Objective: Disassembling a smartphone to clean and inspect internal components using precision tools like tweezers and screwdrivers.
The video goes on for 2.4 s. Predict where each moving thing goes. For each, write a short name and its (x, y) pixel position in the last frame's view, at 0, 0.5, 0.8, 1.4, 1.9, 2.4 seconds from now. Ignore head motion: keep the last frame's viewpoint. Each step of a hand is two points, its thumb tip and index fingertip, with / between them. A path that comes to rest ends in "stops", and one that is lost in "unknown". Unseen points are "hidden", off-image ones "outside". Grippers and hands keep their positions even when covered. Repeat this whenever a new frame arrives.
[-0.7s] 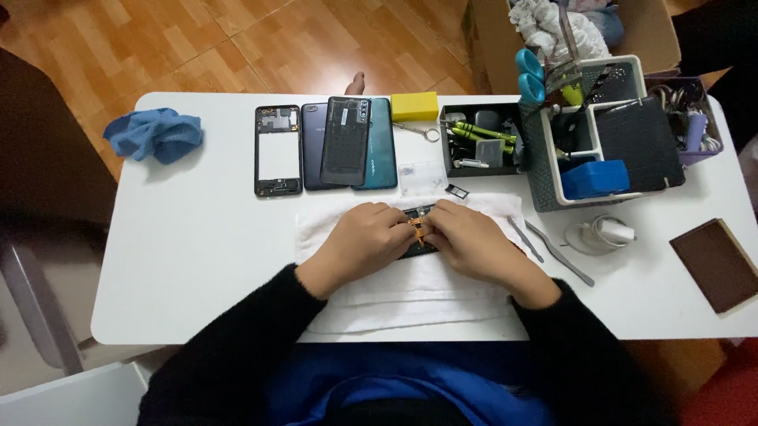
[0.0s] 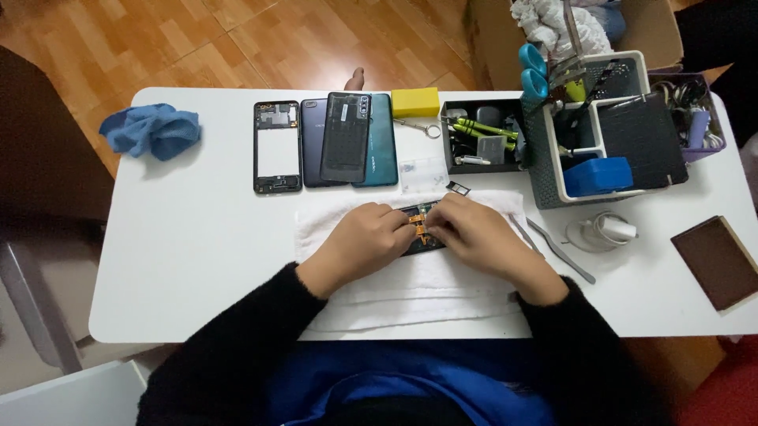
left hand: (409, 231)/(408, 228) (410, 233)/(410, 229) (411, 233)/(413, 230) (416, 240)/(417, 226) (410, 233)/(405, 237) (413, 233)/(390, 247)

